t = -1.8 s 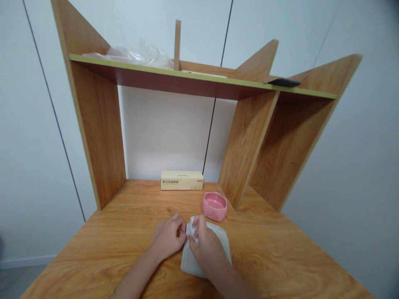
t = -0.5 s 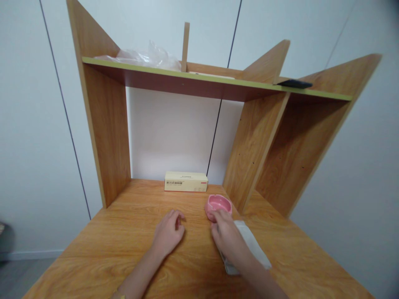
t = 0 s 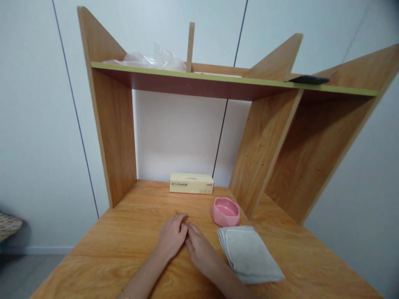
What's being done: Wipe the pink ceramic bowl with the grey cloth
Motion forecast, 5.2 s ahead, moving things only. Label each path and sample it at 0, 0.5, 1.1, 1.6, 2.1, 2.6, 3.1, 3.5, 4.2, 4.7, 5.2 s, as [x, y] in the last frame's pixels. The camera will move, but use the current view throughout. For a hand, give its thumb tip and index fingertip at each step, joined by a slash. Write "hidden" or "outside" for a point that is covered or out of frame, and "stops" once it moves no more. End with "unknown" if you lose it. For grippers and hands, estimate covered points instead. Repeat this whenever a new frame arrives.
pink ceramic bowl: [226, 213] [226, 213] [226, 213] [226, 213] [226, 213] [226, 213] [226, 213] [226, 213] [222, 212] [159, 207] [154, 206]
left hand: [183, 226]/[188, 217] [183, 229]/[188, 219] [184, 228]/[187, 218] [187, 226]/[188, 217] [186, 225]/[188, 218] [183, 229]/[187, 217] [183, 229]/[188, 217] [182, 227]/[189, 218] [196, 257]/[201, 262] stops
right hand: [188, 241]/[181, 224] [190, 247]/[182, 228] [190, 247]/[184, 228] [190, 248]/[182, 228] [190, 247]/[182, 228] [190, 246]/[183, 229] [190, 246]/[183, 229] [199, 237]/[188, 222] [226, 208]/[229, 214] [164, 208]/[166, 208] [170, 202]/[173, 197]

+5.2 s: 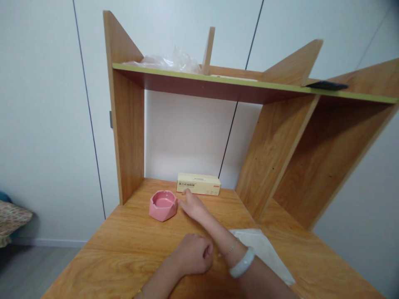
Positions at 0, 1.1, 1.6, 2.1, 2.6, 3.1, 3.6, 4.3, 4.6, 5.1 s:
grey cloth: [261, 252] hidden [156, 245] stops

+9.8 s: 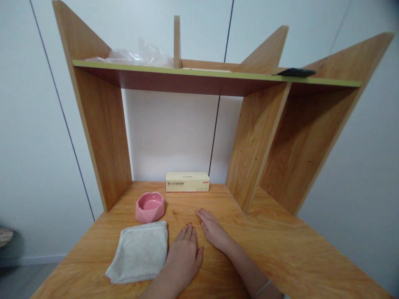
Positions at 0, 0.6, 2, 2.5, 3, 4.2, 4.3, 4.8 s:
pink ceramic bowl: [150, 207] [150, 207] [150, 207] [150, 207] [150, 208] [175, 215] [177, 216] [181, 220]
grey cloth: [140, 252] [140, 252] [140, 252] [144, 252] [164, 243] [214, 216] [218, 208] [203, 196]
left hand: [199, 248]/[196, 231] [199, 249]/[195, 230] [187, 233]/[192, 228] [142, 197]/[143, 193] [146, 204]/[145, 207] [168, 210]/[170, 210] [169, 210]/[172, 210] [174, 213]/[174, 210]
right hand: [202, 223]/[195, 213] [203, 223]/[195, 214] [195, 226]/[190, 220] [171, 252]/[163, 236] [185, 237]/[174, 230] [221, 200]/[223, 210] [232, 182]/[231, 190] [202, 184]/[200, 190]

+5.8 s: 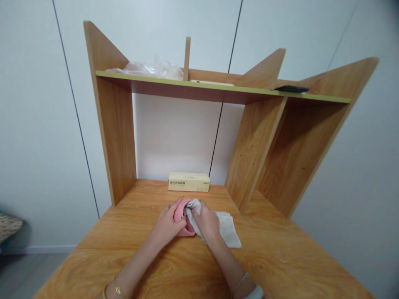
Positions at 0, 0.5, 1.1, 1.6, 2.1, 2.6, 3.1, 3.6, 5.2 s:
pink ceramic bowl: [185, 218] [187, 221] [187, 211] [186, 213] [189, 215] [193, 208] [189, 215] [191, 220] [189, 210]
left hand: [182, 218]/[183, 199] [184, 220]/[185, 201] [189, 217]/[177, 198] [193, 226]/[183, 207] [194, 229]/[186, 206] [194, 224]/[182, 199] [191, 224]/[185, 208] [192, 227]/[185, 205] [192, 223]/[180, 199]
right hand: [194, 211]/[197, 203] [196, 214]/[200, 198] [201, 212]/[201, 198] [201, 210]/[208, 195] [204, 213]/[208, 193] [202, 209]/[206, 195] [201, 213]/[210, 195] [204, 214]/[205, 196] [202, 212]/[206, 195]

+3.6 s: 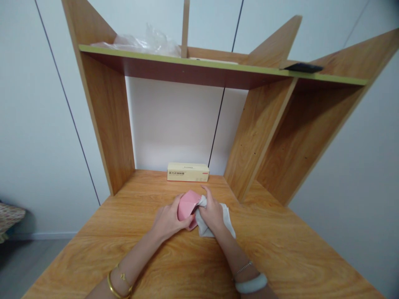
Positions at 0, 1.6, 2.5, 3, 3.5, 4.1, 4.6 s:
pink ceramic bowl: [190, 208] [188, 199] [187, 202] [187, 204] [185, 205] [186, 202] [186, 208]
left hand: [190, 215]/[184, 194] [191, 211]/[179, 189] [191, 212]/[176, 188] [187, 209]/[184, 198] [186, 207]/[183, 198] [191, 213]/[184, 198] [185, 215]/[180, 195]

